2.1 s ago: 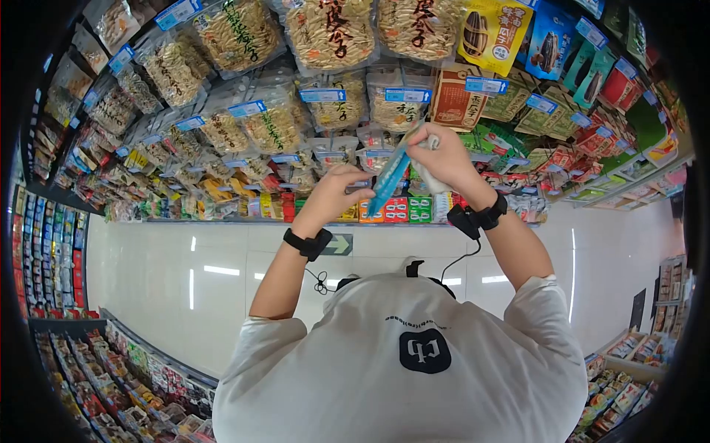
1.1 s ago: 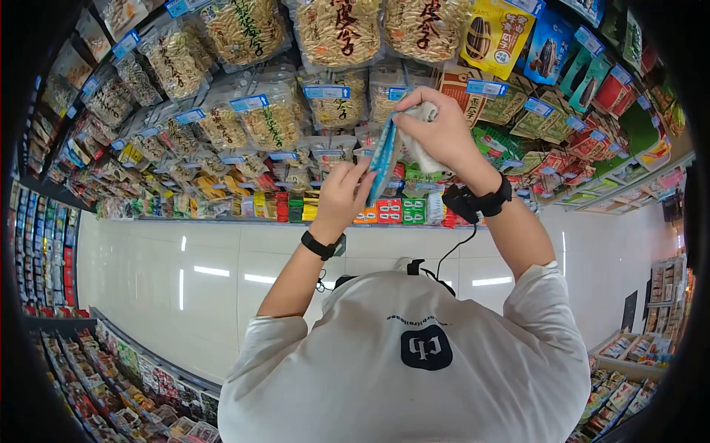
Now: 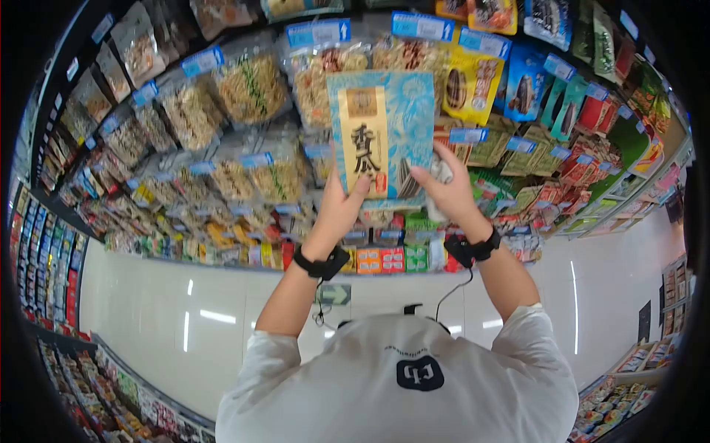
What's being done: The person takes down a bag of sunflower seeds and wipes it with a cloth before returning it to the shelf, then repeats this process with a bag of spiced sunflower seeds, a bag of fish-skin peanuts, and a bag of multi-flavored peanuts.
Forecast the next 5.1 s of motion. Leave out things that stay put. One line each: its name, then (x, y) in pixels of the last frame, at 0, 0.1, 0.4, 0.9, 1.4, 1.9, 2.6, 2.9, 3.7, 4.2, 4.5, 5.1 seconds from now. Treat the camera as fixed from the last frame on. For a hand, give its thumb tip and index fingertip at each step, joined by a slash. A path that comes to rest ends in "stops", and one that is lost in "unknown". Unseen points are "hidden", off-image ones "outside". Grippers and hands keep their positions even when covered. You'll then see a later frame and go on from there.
blue and cream sunflower seed bag: (383, 138) (386, 134) (386, 113) outside outside outside outside outside outside outside outside outside
white wiping cloth: (440, 171) (444, 175) (453, 156) (477, 25) outside outside outside outside outside outside outside (451, 207)
left hand: (367, 178)/(348, 151) (362, 174)/(348, 150) (356, 146)/(340, 124) outside outside outside outside outside outside outside outside (334, 228)/(335, 226)
right hand: (412, 173)/(424, 144) (418, 168)/(431, 140) (426, 151)/(439, 124) outside outside outside outside outside outside outside outside (448, 215)/(456, 201)

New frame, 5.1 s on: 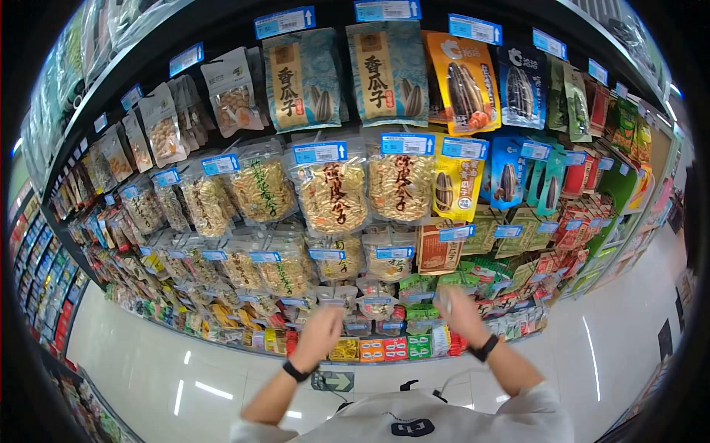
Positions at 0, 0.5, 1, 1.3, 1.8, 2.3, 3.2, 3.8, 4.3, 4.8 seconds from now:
white wiping cloth: (442, 301) hidden hidden hidden hidden hidden hidden (414, 370) (364, 91) (332, 65)
left hand: (335, 325)/(336, 323) outside (292, 403)/(296, 405) outside outside outside (275, 430)/(276, 434) (250, 363)/(253, 366) (239, 121)/(240, 112) (272, 66)/(269, 72)
right hand: (440, 308)/(447, 295) (462, 441)/(469, 438) (452, 435)/(453, 428) (455, 442)/(459, 442) (459, 436)/(460, 432) (431, 419)/(433, 417) (416, 425)/(416, 423) (405, 365)/(411, 364) (350, 97)/(359, 82) (323, 61)/(341, 56)

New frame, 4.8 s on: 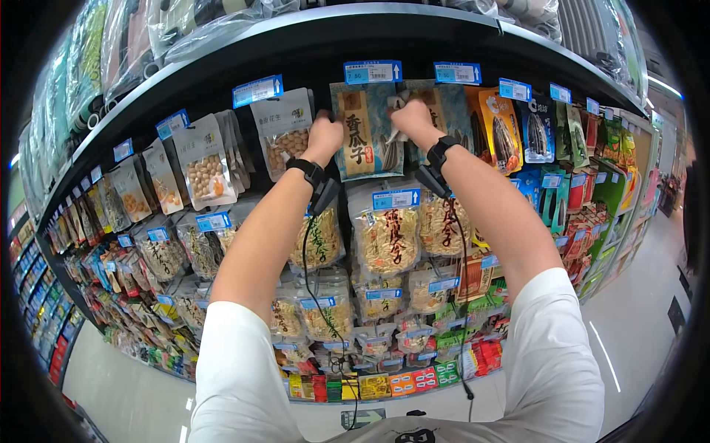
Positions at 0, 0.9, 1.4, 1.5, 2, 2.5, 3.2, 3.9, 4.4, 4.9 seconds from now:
blue and cream sunflower seed bag: (367, 131) (374, 169) (387, 294) (386, 300) (377, 311) (382, 326) (386, 328) (363, 308) stops
white wiping cloth: (396, 116) (426, 142) (433, 282) (430, 286) (377, 335) (386, 299) (378, 299) (371, 350) (379, 333) (379, 342)
left hand: (341, 111)/(331, 117) (330, 143)/(337, 150) (353, 299)/(352, 289) (360, 315)/(354, 303) (357, 324)/(358, 318) (364, 335)/(361, 326) (367, 335)/(366, 331) (342, 319)/(348, 314) (350, 318)/(355, 312) (344, 318)/(350, 313)
right hand: (390, 112)/(402, 108) (407, 138)/(409, 133) (417, 277)/(426, 268) (416, 281)/(425, 271) (385, 324)/(387, 300) (386, 309)/(379, 284) (383, 311)/(375, 282) (379, 337)/(372, 316) (386, 338)/(372, 320) (385, 338)/(375, 331)

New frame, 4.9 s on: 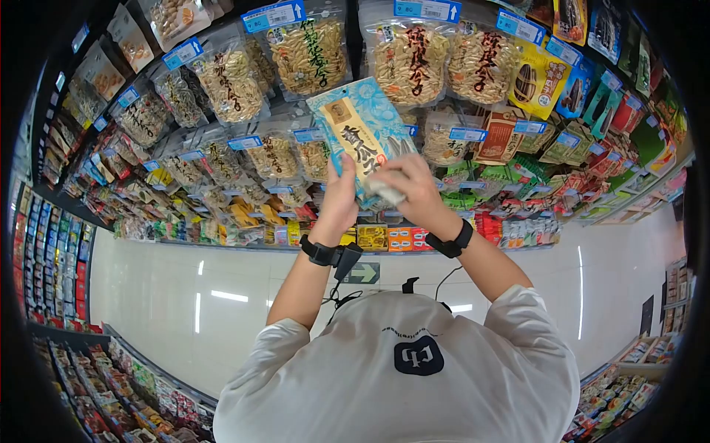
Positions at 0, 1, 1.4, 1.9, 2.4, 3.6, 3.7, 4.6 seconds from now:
blue and cream sunflower seed bag: (364, 140) (392, 172) (377, 156) (347, 147) (347, 147) (347, 157) (348, 155) (361, 142)
white wiping cloth: (385, 189) (412, 122) (420, 115) (399, 155) (401, 161) (395, 179) (402, 166) (392, 122)
left hand: (343, 152)/(352, 147) (387, 173)/(379, 164) (348, 163)/(350, 143) (325, 157)/(332, 148) (326, 155)/(336, 149) (320, 160)/(336, 155) (322, 161)/(339, 156) (374, 191)/(346, 152)
right hand: (394, 185)/(382, 173) (394, 129)/(406, 105) (393, 121)/(397, 97) (391, 161)/(389, 134) (397, 163)/(397, 145) (383, 184)/(385, 167) (384, 175)/(390, 161) (373, 122)/(385, 121)

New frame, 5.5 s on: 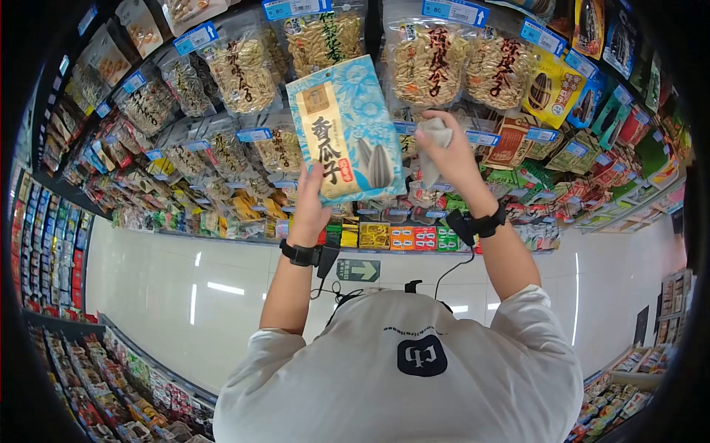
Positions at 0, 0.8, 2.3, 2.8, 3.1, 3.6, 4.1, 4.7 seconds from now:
blue and cream sunflower seed bag: (346, 131) (356, 152) (385, 161) (380, 134) (374, 152) (360, 149) (353, 144) (344, 144)
white wiping cloth: (433, 142) (409, 178) (410, 131) (407, 116) (407, 106) (404, 113) (396, 138) (405, 151)
left hand: (317, 162)/(328, 150) (331, 185)/(353, 166) (377, 172)/(367, 167) (373, 176)/(359, 171) (347, 161)/(344, 148) (332, 158)/(354, 152) (325, 155)/(337, 152) (337, 152)/(365, 148)
right hand: (417, 133)/(421, 122) (383, 167)/(384, 152) (395, 125)/(404, 123) (388, 108)/(402, 108) (386, 102)/(397, 99) (395, 107)/(402, 96) (392, 154)/(389, 130) (401, 139)/(399, 117)

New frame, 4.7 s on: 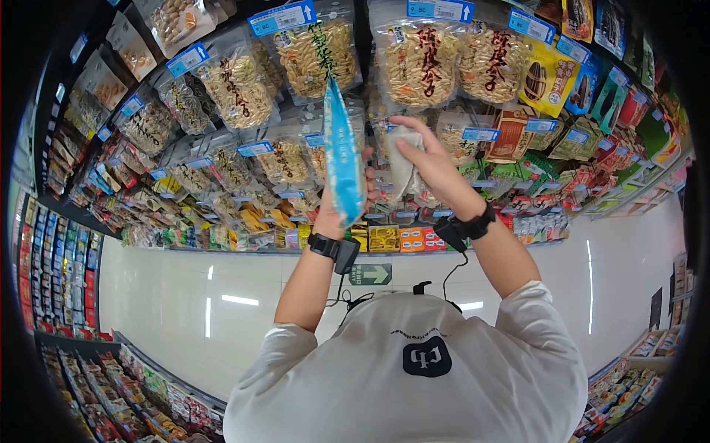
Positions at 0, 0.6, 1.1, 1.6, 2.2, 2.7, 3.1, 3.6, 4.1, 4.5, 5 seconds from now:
blue and cream sunflower seed bag: (343, 153) (370, 157) (399, 144) (389, 152) (375, 137) (351, 126) (398, 66) outside outside outside outside
white wiping cloth: (403, 155) (431, 148) (359, 156) (406, 130) (397, 180) (432, 152) (446, 126) (486, 76) outside outside outside
left hand: (336, 161)/(364, 155) (336, 176)/(364, 167) (386, 194)/(380, 169) (387, 193)/(381, 171) (352, 166)/(371, 156) (351, 158)/(359, 142) (375, 168)/(376, 101) outside outside unknown
right hand: (397, 144)/(394, 122) (409, 124)/(404, 125) (375, 152)/(372, 129) (417, 147)/(410, 125) (409, 186)/(399, 169) (423, 171)/(420, 153) (397, 151)/(426, 85) (473, 11)/(441, 4) outside unknown

